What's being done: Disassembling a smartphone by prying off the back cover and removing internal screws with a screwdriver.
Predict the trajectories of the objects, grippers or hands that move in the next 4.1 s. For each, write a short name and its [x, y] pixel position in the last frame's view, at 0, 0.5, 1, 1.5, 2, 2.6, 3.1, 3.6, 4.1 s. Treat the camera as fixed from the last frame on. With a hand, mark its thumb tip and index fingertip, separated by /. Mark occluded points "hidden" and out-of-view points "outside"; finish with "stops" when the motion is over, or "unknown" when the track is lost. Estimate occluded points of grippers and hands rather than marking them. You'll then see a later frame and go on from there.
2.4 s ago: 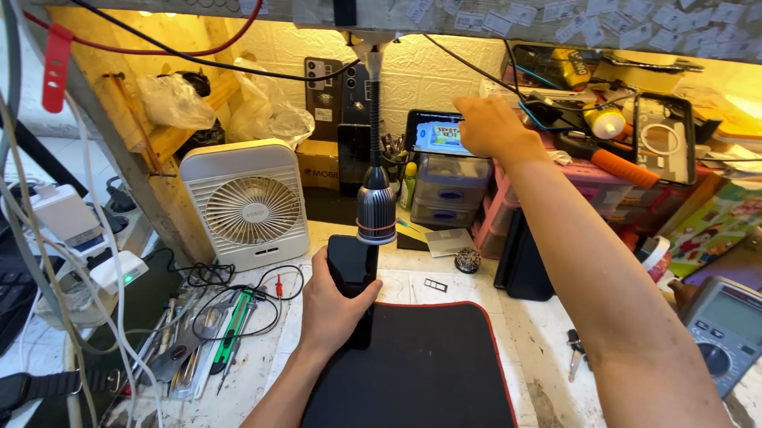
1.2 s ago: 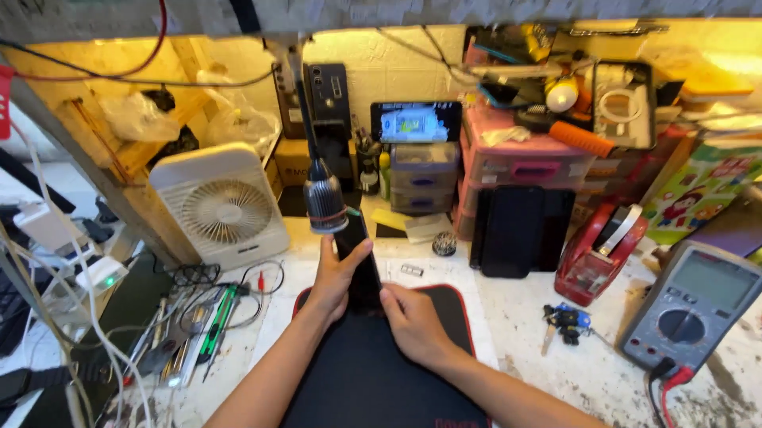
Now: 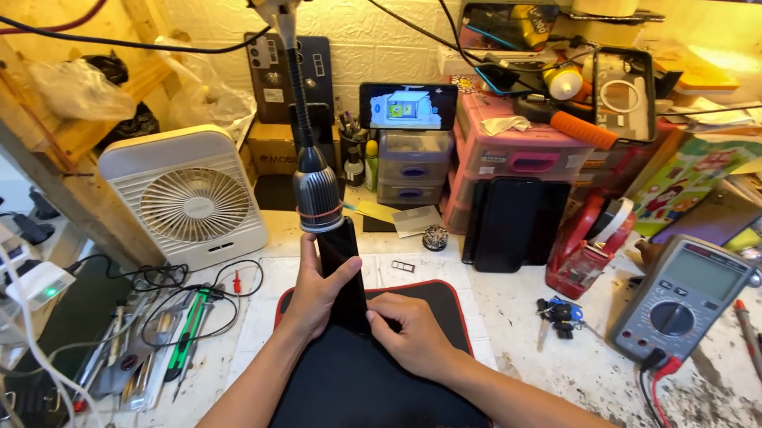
black smartphone: [343, 276] [347, 277] [347, 277] [351, 279] [356, 280] [358, 284] [362, 287] [363, 289] [364, 294]
left hand: [358, 259]/[335, 229] [365, 265]/[335, 229] [366, 264]/[333, 227] [373, 268]/[340, 231] [380, 274]/[348, 231] [384, 278]/[352, 235] [387, 276]/[359, 239] [389, 279]/[359, 240] [389, 282]/[365, 246]
right hand: [369, 312]/[377, 331] [374, 310]/[372, 341] [374, 309]/[379, 341] [376, 312]/[386, 337] [379, 316]/[396, 335] [382, 314]/[392, 340] [381, 311]/[387, 350] [379, 311]/[384, 353] [384, 308]/[385, 346]

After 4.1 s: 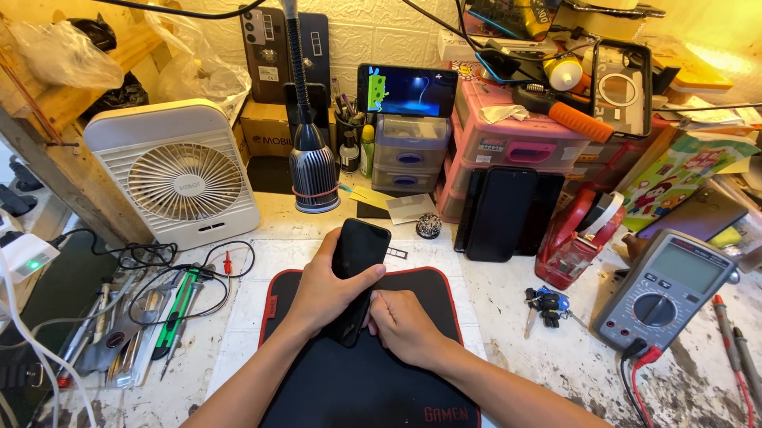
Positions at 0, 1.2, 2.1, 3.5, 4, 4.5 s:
black smartphone: [355, 279] [356, 285] [366, 292] [348, 281] stops
left hand: [381, 268]/[357, 231] [382, 266]/[367, 237] [393, 274]/[373, 238] [369, 258]/[359, 233] [349, 248]/[356, 251] [351, 249]/[353, 261]
right hand: [374, 294]/[374, 331] [380, 286]/[375, 319] [403, 263]/[395, 294] [416, 244]/[388, 269] [388, 291]/[365, 267] [386, 288]/[365, 267]

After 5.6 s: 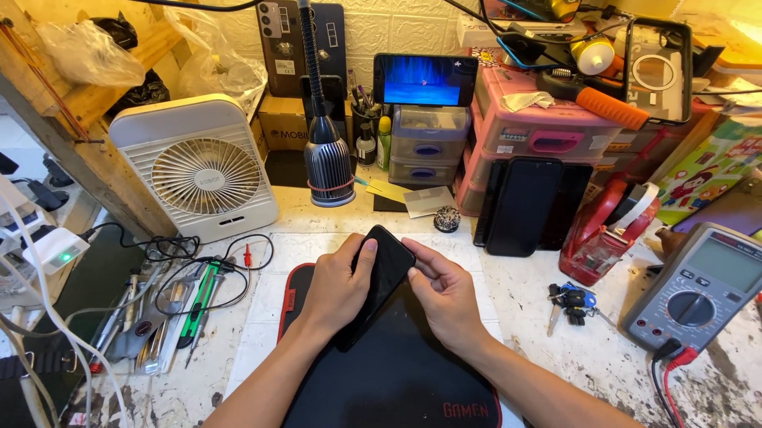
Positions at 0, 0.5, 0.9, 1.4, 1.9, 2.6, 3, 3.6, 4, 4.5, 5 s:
black smartphone: [374, 285] [373, 285] [372, 286] [364, 288] [366, 289] [367, 258] [361, 268] [358, 264] [361, 264] [356, 263] [351, 261]
left hand: [373, 243]/[370, 264] [370, 241]/[372, 260] [371, 240]/[369, 263] [371, 241]/[363, 265] [376, 255]/[371, 266] [361, 235]/[321, 208] [352, 234]/[326, 209] [348, 236]/[321, 214] [356, 242]/[320, 215] stops
right hand: [409, 271]/[402, 240] [412, 265]/[404, 238] [411, 265]/[400, 240] [408, 271]/[395, 253] [407, 273]/[387, 254] [385, 292]/[390, 256] [386, 304]/[370, 267] [398, 296]/[384, 262] [406, 287]/[389, 261] [401, 291]/[385, 265] [400, 293]/[379, 272]

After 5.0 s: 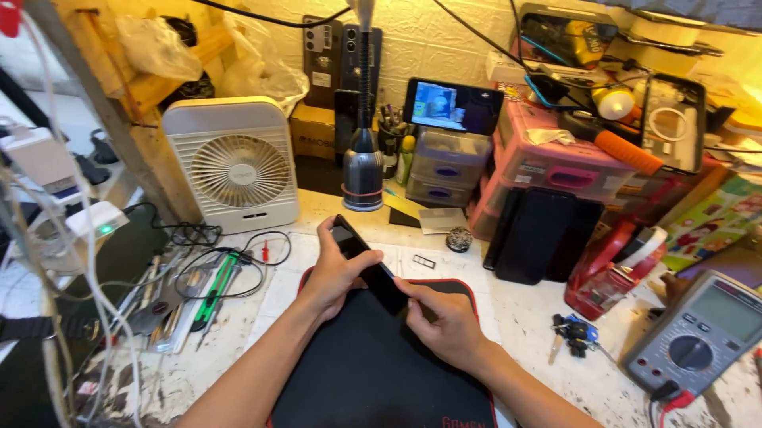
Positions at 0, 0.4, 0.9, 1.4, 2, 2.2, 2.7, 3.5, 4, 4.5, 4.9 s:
black smartphone: [370, 266] [369, 266] [368, 261] [370, 263] [378, 266] [380, 267] [385, 269] [391, 271] [394, 263] [402, 256] [407, 261]
left hand: [380, 252]/[346, 218] [377, 253]/[340, 216] [379, 254]/[342, 212] [387, 260]/[354, 206] [397, 269]/[369, 212] [402, 273]/[374, 211] [392, 254]/[385, 211] [386, 276]/[398, 221] [394, 294]/[375, 205] [412, 312]/[381, 220] [425, 327]/[390, 234]
right hand: [413, 303]/[396, 280] [415, 305]/[401, 286] [410, 306]/[397, 288] [405, 315]/[394, 281] [405, 315]/[396, 303] [406, 315]/[395, 307] [408, 311]/[417, 324] [412, 303]/[436, 326] [405, 306]/[402, 306] [412, 298]/[402, 272] [429, 288]/[420, 291]

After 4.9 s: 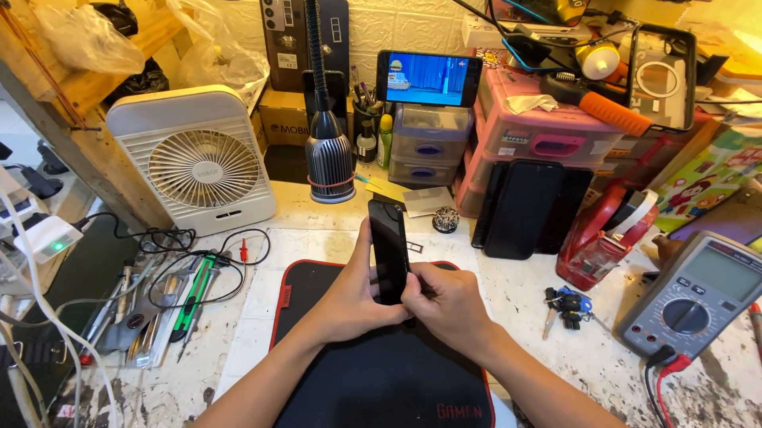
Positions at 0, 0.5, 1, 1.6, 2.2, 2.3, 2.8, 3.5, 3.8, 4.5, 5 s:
black smartphone: [388, 251] [395, 254] [403, 263] [405, 262] [401, 259] [401, 259] [399, 258] [395, 264] [399, 261] [396, 277] [390, 251]
dark phone back cover: hidden hidden hidden hidden hidden hidden hidden hidden hidden [405, 275] [425, 257]
left hand: [410, 318]/[369, 223] [414, 315]/[373, 211] [410, 315]/[384, 209] [404, 306]/[385, 214] [398, 299]/[384, 208] [398, 298]/[384, 208] [384, 291]/[388, 213] [361, 279]/[397, 223] [379, 293]/[397, 214] [398, 313]/[423, 251] [382, 297]/[404, 249]
right hand: [413, 277]/[405, 281] [417, 270]/[419, 231] [438, 277]/[436, 248] [441, 269]/[436, 248] [441, 271]/[436, 255] [440, 271]/[435, 255] [439, 271]/[432, 262] [436, 267]/[421, 235] [446, 255]/[426, 224] [398, 285]/[422, 224] [435, 258]/[425, 222]

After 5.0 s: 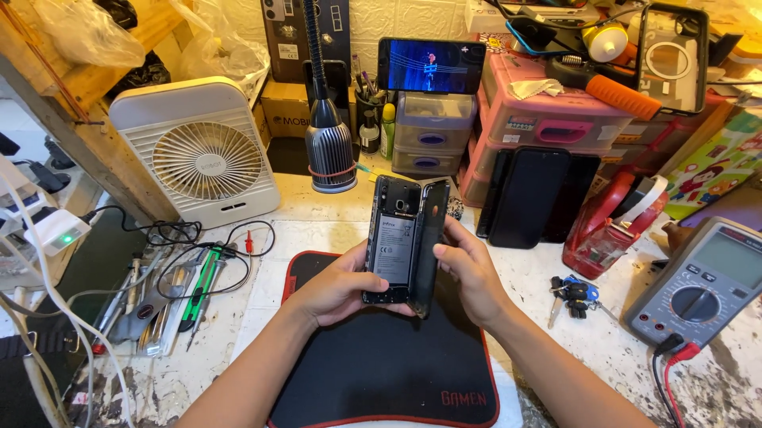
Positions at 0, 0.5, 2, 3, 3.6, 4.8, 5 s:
black smartphone: [394, 241] [370, 233] [336, 209] [344, 214] [349, 218] stops
dark phone back cover: [429, 247] [416, 214] [384, 218] stops
left hand: [387, 287]/[408, 239] [373, 264]/[378, 214] [349, 239]/[350, 187] [354, 236]/[352, 188] [355, 238]/[354, 188] [354, 240]/[353, 192] [355, 244]/[361, 195]
right hand: [439, 247]/[428, 212] [427, 239]/[420, 216] [533, 187]/[566, 154] [491, 235]/[531, 205] [492, 233]/[532, 204] [497, 232]/[530, 205] [510, 214]/[553, 185]

